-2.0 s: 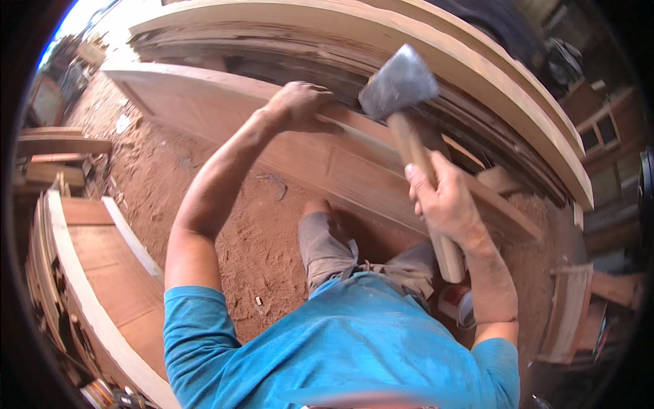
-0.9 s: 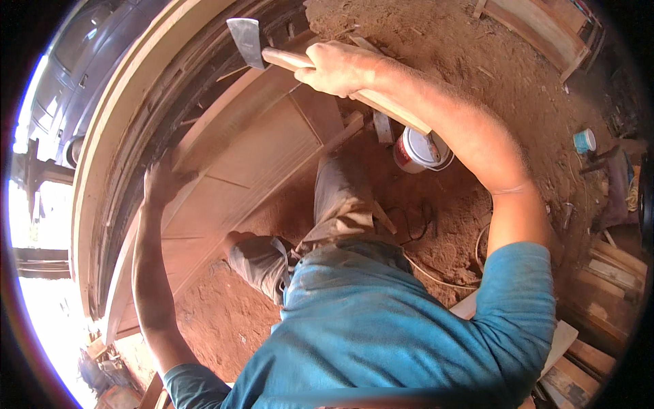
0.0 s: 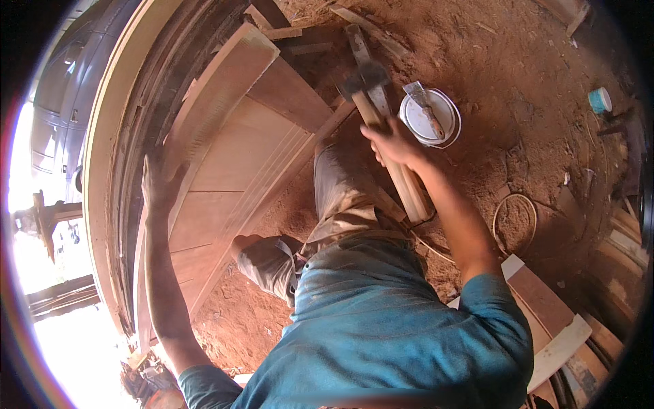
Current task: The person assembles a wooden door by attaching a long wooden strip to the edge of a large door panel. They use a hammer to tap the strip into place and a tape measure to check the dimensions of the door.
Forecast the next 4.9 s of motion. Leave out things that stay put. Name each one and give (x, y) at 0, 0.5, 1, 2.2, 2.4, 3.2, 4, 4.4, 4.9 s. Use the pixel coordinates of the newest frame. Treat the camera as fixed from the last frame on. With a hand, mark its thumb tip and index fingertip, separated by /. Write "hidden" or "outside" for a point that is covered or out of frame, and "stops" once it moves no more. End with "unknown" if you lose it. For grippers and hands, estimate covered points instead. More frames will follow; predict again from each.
wooden-handled axe-head hammer: (378, 128) (398, 185) (407, 190) (406, 189) (405, 188) (355, 74) (344, 56) (348, 42) (347, 83)
large grooved wooden panel door: (225, 184) (224, 177) (233, 171) (226, 147) (226, 148) (209, 180) (223, 168) (219, 168) (226, 170)
left hand: (184, 164)/(162, 142) (193, 130)/(170, 115) (256, 95)/(260, 60) (225, 24)/(232, 40) (224, 31)/(230, 46) (185, 125)/(172, 115) (244, 88)/(210, 50) (243, 86)/(204, 53) (241, 83)/(201, 55)
right hand: (362, 130)/(374, 127) (384, 185)/(390, 175) (388, 191)/(395, 179) (386, 191)/(397, 178) (386, 192)/(397, 178) (337, 80)/(349, 75) (322, 51)/(334, 55) (325, 29)/(336, 39) (330, 82)/(338, 86)

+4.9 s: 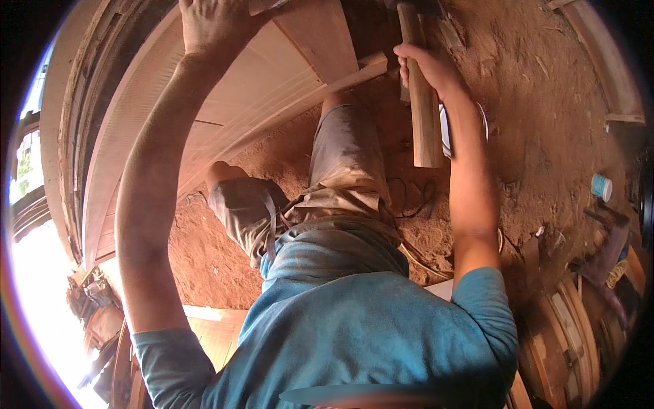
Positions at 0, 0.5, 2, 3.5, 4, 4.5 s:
wooden-handled axe-head hammer: (417, 63) (404, 87) (396, 94) (407, 167) stops
large grooved wooden panel door: (223, 118) (230, 109) (232, 99) (200, 122) (202, 95) (215, 95)
white lidded bucket with red label: (460, 130) (460, 130) (460, 130) (444, 120) (457, 126) (500, 198)
metal putty knife: (462, 115) (462, 115) (462, 115) (470, 122) (488, 135) (538, 202)
left hand: (282, 3)/outside (277, 0)/outside outside (144, 71)/(131, 55) (142, 68)/(129, 55) (143, 64)/(132, 53)
right hand: (395, 51)/(401, 59) (385, 79)/(390, 83) (379, 99)/(385, 102) (460, 131)/(471, 131) (472, 138)/(466, 142) (517, 205)/(519, 207)

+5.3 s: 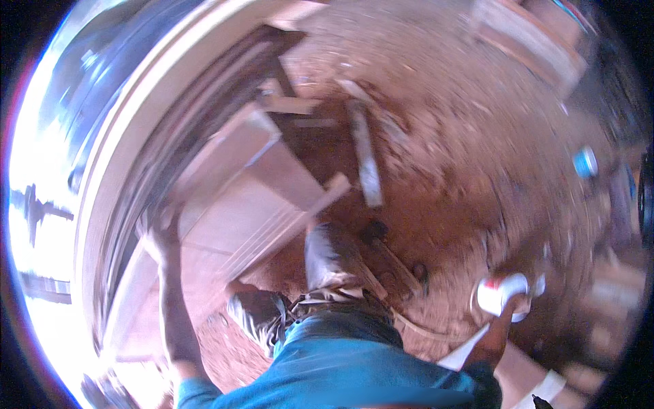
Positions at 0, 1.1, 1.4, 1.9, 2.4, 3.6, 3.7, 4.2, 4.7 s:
large grooved wooden panel door: (215, 235) (191, 261) (196, 261) (195, 267) (189, 262) (219, 239) (219, 238) (219, 270) (230, 309)
left hand: (176, 211)/(161, 203) (162, 203)/(159, 209) (159, 206)/(154, 213) (166, 199)/(158, 210) (176, 214)/(163, 219) (168, 209)/(165, 213) (169, 210)/(163, 211) (183, 286)/(158, 280) (191, 338)/(163, 335)
right hand: (524, 284)/(526, 288) outside outside outside/(173, 408) (281, 256)/(281, 261) (324, 193)/(319, 201) (325, 194)/(319, 202) (327, 195)/(324, 199) (329, 205)/(327, 209)

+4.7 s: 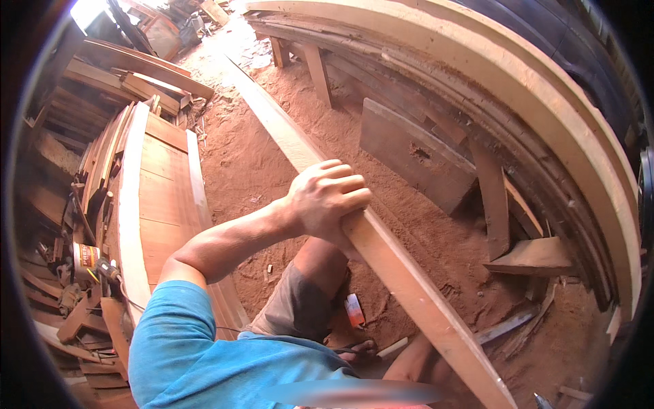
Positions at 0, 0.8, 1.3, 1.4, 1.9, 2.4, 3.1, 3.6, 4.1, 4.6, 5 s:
large grooved wooden panel door: (363, 230) hidden hidden hidden hidden outside outside hidden hidden outside hidden

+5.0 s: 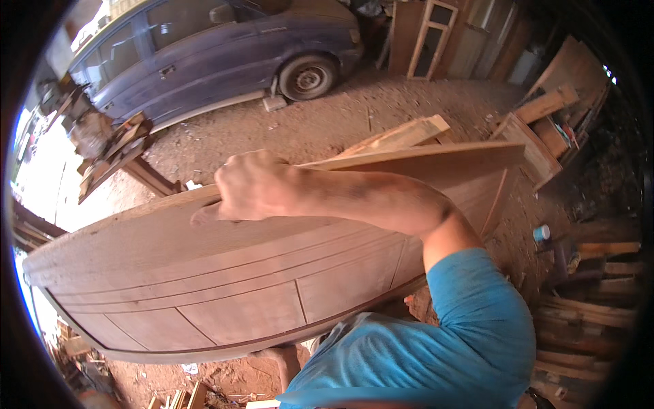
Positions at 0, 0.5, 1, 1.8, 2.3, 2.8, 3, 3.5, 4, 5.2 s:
large grooved wooden panel door: (281, 266) (268, 262) (260, 273) (254, 276) (286, 259) (341, 239) (342, 238) (354, 237) (361, 234) (322, 244)
right hand: (193, 233)/(240, 195) (222, 193)/(257, 180) (229, 196)/(256, 188) (239, 201)/(256, 195) (296, 224)/(296, 209) (440, 226)/(445, 215) (475, 226)/(481, 219) (487, 210)/(491, 207) (477, 159)/(481, 166) (453, 173)/(454, 168)

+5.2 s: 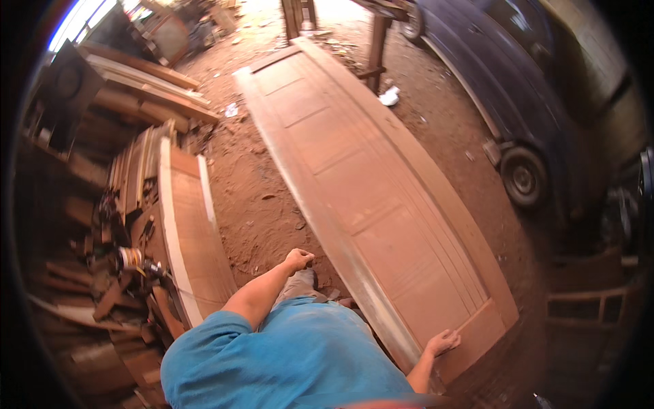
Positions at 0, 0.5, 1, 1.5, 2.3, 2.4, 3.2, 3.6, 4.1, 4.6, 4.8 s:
large grooved wooden panel door: (368, 204) (179, 161) stops
short flat brown wooden board: hidden (136, 174) (136, 174) (136, 174) (136, 174) (136, 174) (136, 174) (136, 174) (141, 171) (137, 158) (138, 154)
left hand: (314, 255)/(313, 260) (229, 196)/(238, 212) (191, 160)/(204, 153) (173, 181)/(185, 185) (159, 208)/(168, 212) (169, 211)/(180, 216) (170, 163)/(182, 167) (189, 150)/(204, 153) (175, 157)/(187, 163) (188, 150)/(201, 154) (192, 148)/(206, 151)
right hand: (450, 331)/(455, 333) (314, 200)/(314, 205) (161, 153)/(156, 152) (202, 139)/(205, 138) (103, 91)/(101, 94) (95, 92)/(96, 95) (112, 124)/(112, 125) (140, 171)/(136, 173) (144, 170)/(135, 173) (136, 161)/(135, 162) (140, 152)/(139, 155)

